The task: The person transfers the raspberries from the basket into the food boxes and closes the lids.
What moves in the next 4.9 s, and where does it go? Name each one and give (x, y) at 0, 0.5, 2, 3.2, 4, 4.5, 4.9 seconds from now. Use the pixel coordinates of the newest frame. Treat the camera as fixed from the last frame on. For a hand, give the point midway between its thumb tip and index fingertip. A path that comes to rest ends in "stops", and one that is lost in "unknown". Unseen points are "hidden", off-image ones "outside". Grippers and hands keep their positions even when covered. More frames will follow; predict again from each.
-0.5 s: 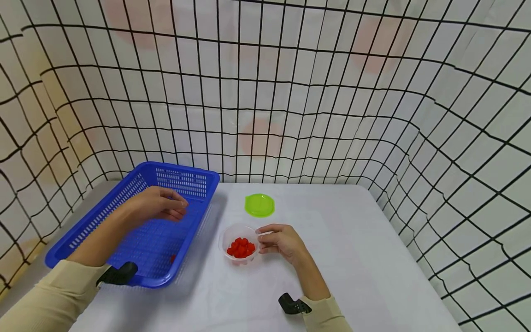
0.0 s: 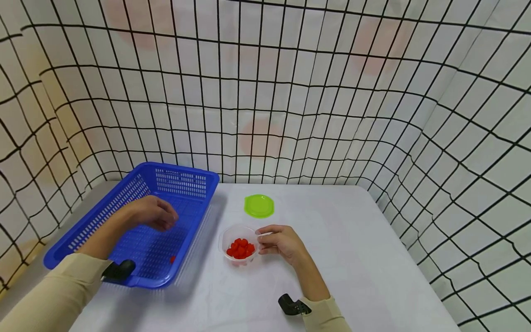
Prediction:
red raspberry: (173, 259) (173, 259) hidden (186, 224) (237, 227) (241, 233) (241, 241)
left hand: (181, 220) (182, 237) (183, 253) (194, 222) (243, 223) (247, 231) (247, 233)

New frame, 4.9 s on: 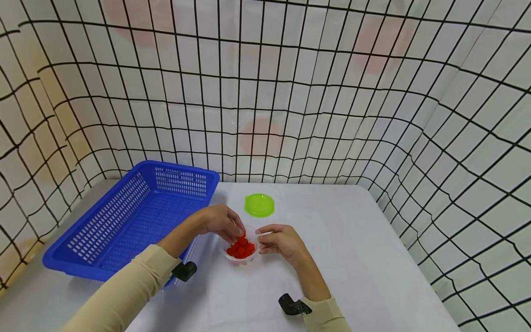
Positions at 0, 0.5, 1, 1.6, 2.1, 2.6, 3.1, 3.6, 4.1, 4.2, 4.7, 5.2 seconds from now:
left hand: (247, 232) (247, 232) (247, 231) (248, 229) (249, 202) (246, 188) (245, 197) (247, 198) (245, 194) (246, 195) (245, 197) (242, 199)
right hand: (262, 233) (261, 234) (261, 233) (262, 234) (278, 206) (287, 187) (279, 194) (273, 197) (275, 192) (275, 192) (278, 194) (272, 200)

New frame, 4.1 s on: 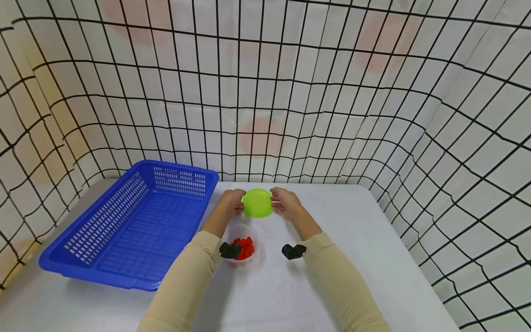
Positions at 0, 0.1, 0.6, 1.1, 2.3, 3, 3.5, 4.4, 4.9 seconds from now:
round green plastic lid: (257, 203) (258, 203) (259, 204) (253, 203) (241, 235) (240, 240) stops
left hand: (245, 194) (245, 194) (244, 197) (241, 200) (229, 229) (229, 238) (228, 245) (242, 240) (242, 240)
right hand: (275, 192) (275, 192) (277, 194) (271, 200) (260, 228) (259, 232) (257, 233) stops

